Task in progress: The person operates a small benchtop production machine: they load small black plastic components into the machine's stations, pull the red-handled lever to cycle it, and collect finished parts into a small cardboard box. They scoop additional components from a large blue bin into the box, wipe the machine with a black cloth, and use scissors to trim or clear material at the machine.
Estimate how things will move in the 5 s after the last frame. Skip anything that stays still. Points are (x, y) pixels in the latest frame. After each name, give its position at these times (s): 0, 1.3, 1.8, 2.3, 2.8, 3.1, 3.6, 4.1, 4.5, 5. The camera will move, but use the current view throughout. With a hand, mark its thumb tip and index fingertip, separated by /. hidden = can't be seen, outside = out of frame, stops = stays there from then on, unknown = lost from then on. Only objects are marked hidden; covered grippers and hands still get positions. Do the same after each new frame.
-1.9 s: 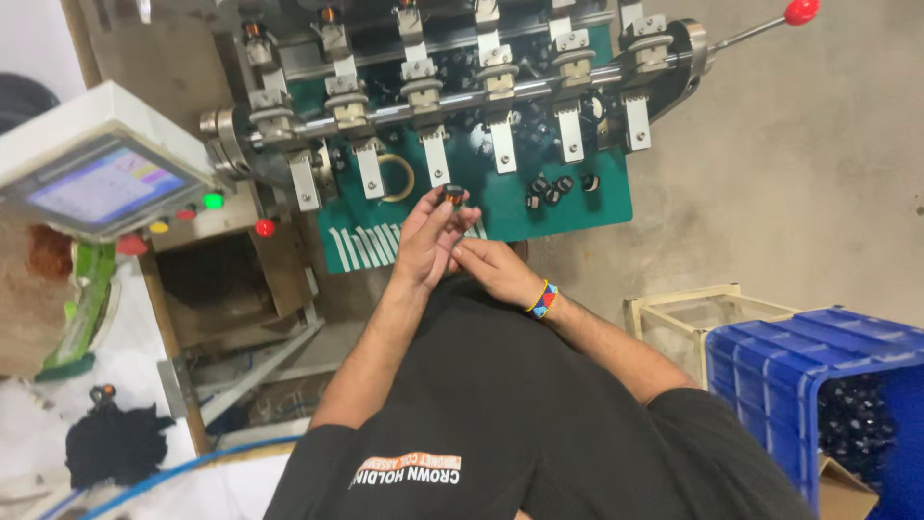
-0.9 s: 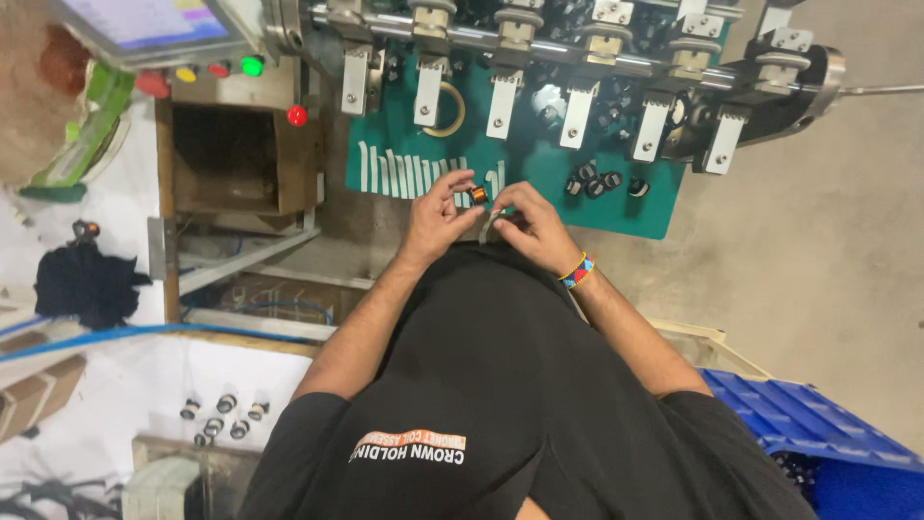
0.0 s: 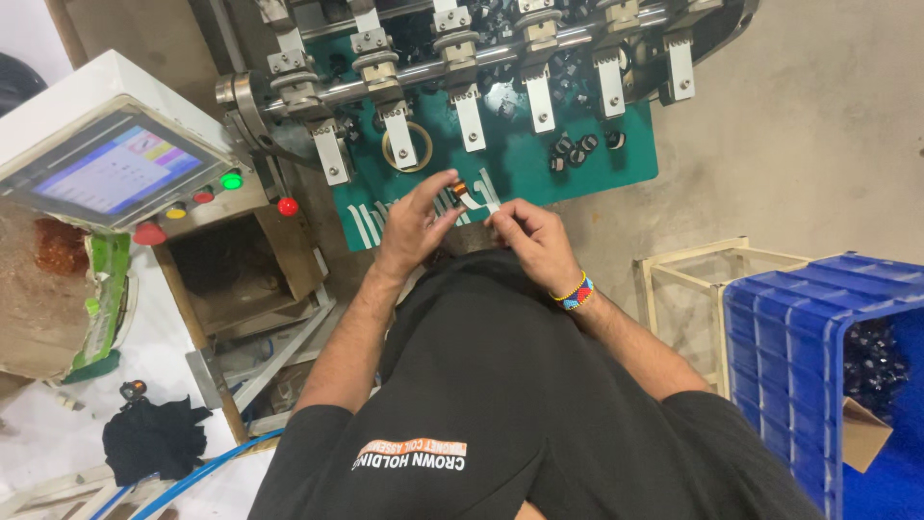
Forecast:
small copper-wound coil: (459, 188) (404, 225) (373, 261) (362, 274) (498, 187) (516, 177) (516, 177) (516, 177) (516, 177) hidden
strip of white tape: (478, 205) (419, 225) (378, 250) hidden hidden hidden hidden hidden hidden hidden
left hand: (459, 211)/(447, 167) (396, 239)/(400, 222) (357, 266)/(370, 241) (352, 278)/(368, 238) (430, 205)/(412, 180) (445, 143)/(415, 94) (444, 136)/(425, 117) (449, 138)/(434, 115) (437, 144)/(422, 140) (393, 159)/(412, 156)
right hand: (497, 215)/(489, 224) (425, 228)/(429, 223) (384, 232)/(389, 222) (361, 290)/(357, 268) (489, 192)/(498, 171) (521, 223)/(522, 205) (572, 285)/(576, 279) (569, 278)/(571, 273) (569, 286)/(572, 281) (555, 268)/(548, 261)

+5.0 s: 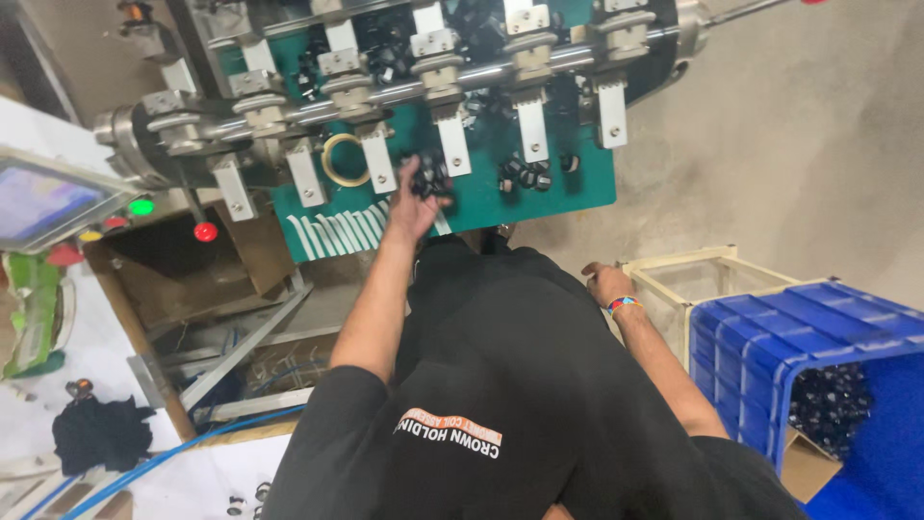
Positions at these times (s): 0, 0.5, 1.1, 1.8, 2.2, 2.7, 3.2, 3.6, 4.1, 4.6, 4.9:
handful of black plastic bobbins: (430, 179) (352, 240) (378, 259) (498, 238) (519, 242) (518, 240) (506, 239) (472, 234) (449, 236) (400, 252) (406, 261)
black plastic bobbin: hidden hidden (398, 232) (602, 161) (606, 153) stops
black plastic bobbin: hidden hidden hidden hidden hidden (542, 213) (529, 189) (533, 162) stops
black plastic bobbin: hidden hidden hidden hidden hidden hidden hidden hidden (465, 213) (452, 200) (457, 182)
left hand: (414, 147)/(437, 142) (324, 219)/(354, 205) (390, 230)/(403, 239) (505, 216)/(512, 207) (528, 228)/(528, 222) (527, 207)/(539, 219) (506, 200)/(525, 214) (482, 216)/(485, 194) (464, 227)/(462, 203) (389, 209)/(400, 211) (397, 230)/(418, 233)
right hand: (586, 274)/(578, 265) (373, 162)/(390, 135) (398, 234)/(393, 226) (608, 165)/(595, 162) (612, 157)/(600, 157) (545, 227)/(543, 206) (533, 198)/(526, 186) (539, 165)/(527, 165) (473, 216)/(466, 201) (466, 197)/(453, 199) (471, 182)/(458, 186)

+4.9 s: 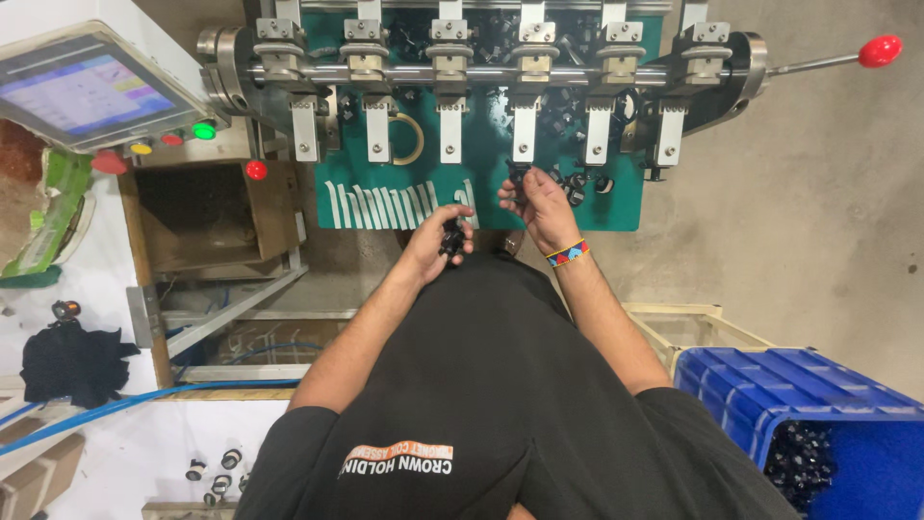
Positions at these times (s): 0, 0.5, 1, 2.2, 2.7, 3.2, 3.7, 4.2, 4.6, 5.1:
handful of black plastic bobbins: (452, 240) (468, 220) (419, 212) (368, 232) hidden hidden hidden hidden hidden hidden
black plastic bobbin: hidden (485, 203) (457, 198) (487, 169) stops
black plastic bobbin: hidden hidden hidden (411, 211) (413, 177) (414, 171) stops
black plastic bobbin: hidden hidden hidden hidden (377, 232) (342, 208) (343, 197) (348, 184) (342, 171) (349, 166)
left hand: (451, 208)/(468, 215) (476, 196)/(480, 178) (434, 212)/(435, 183) (366, 195)/(376, 184) (362, 234)/(375, 224) (334, 216)/(322, 195) (303, 212)/(292, 185) (294, 199)/(264, 171) (299, 191)/(301, 176) (305, 159)/(324, 166)
right hand: (531, 175)/(517, 178) (505, 197)/(497, 188) (454, 206)/(445, 197) (375, 220)/(378, 197) (388, 177)/(390, 173) (389, 172)/(388, 173) (328, 196)/(323, 194) (326, 176)/(321, 184) (322, 163)/(310, 169) (382, 219)/(387, 205)

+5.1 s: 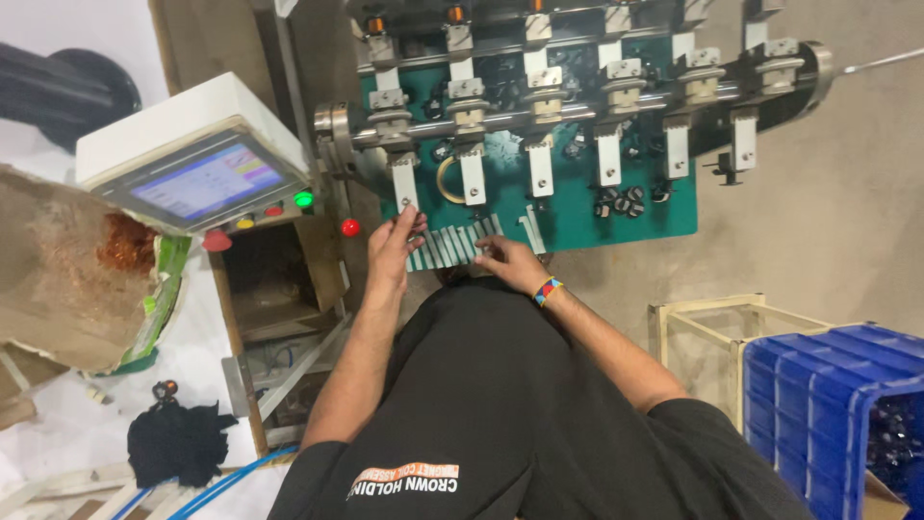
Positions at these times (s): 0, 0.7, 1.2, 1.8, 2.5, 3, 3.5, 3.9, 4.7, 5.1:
bunch of taped black coils: (619, 204) (619, 204) (619, 204) (619, 204) (619, 195) (617, 191) (625, 194) (535, 259) (341, 490) (341, 490)
left hand: (407, 213)/(418, 216) (482, 236)/(480, 245) (502, 360)/(507, 386) (515, 323)/(501, 337) (514, 358)/(515, 375) (511, 344)/(507, 361) (504, 348)/(502, 366) (471, 374)/(464, 374) (340, 510)/(330, 493) (197, 422)/(143, 449)
right hand: (477, 258)/(476, 244) (622, 216)/(617, 184) (652, 206)/(656, 168) (658, 214)/(668, 171) (639, 205)/(643, 183) (639, 200)/(638, 181) (644, 170)/(628, 178) (524, 273)/(517, 278) (366, 501)/(331, 504) (484, 333)/(483, 313)

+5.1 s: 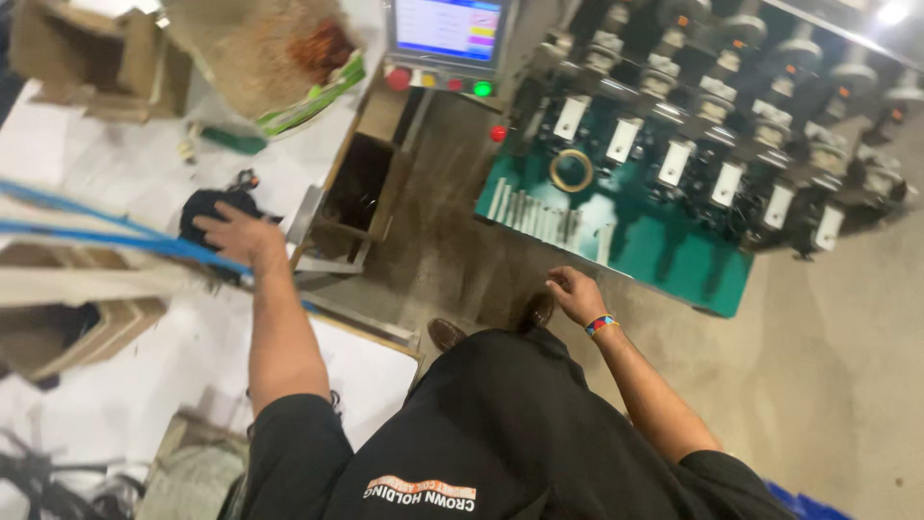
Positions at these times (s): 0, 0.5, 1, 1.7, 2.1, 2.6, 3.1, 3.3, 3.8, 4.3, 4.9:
left hand: (260, 208)/(204, 196) (253, 228)/(233, 221) unknown
right hand: (540, 280)/(545, 267) (593, 369)/(596, 366) (635, 481)/(639, 477) outside outside outside outside outside outside outside outside

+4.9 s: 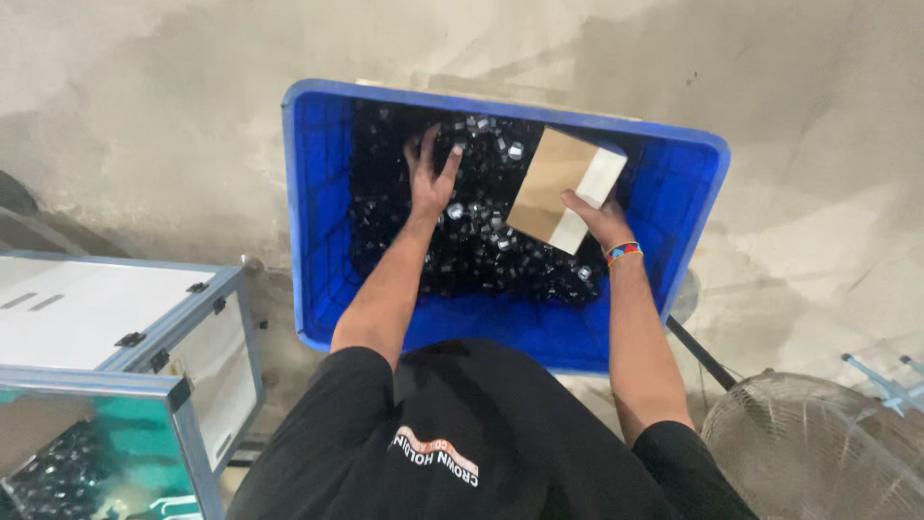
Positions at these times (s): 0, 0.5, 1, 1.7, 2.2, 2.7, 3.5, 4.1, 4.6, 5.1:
small cardboard box: (566, 189) (556, 193) (557, 193) (547, 198) (520, 202) (507, 215) (507, 210) (519, 225) (514, 256) (457, 346)
scoop of black plastic components: (448, 159) (439, 152) (447, 161) (481, 169) (487, 194) hidden hidden (483, 203) (484, 230) (450, 290)
left hand: (467, 132)/(437, 98) (460, 111)/(420, 95) (466, 120)/(440, 107) (514, 139)/(502, 127) (501, 160)/(502, 160) (468, 187)/(478, 195) (443, 188)/(411, 169) (494, 194)/(488, 178) (540, 246)/(512, 213) (538, 323)/(512, 264)
right hand: (543, 181)/(574, 152) (545, 182)/(573, 153) (557, 190)/(568, 160) (542, 194)/(564, 153) (515, 216)/(527, 168) (507, 226)/(511, 217) (510, 214)/(501, 182) (523, 229)/(510, 206) (542, 255)/(512, 224) (551, 300)/(509, 206)

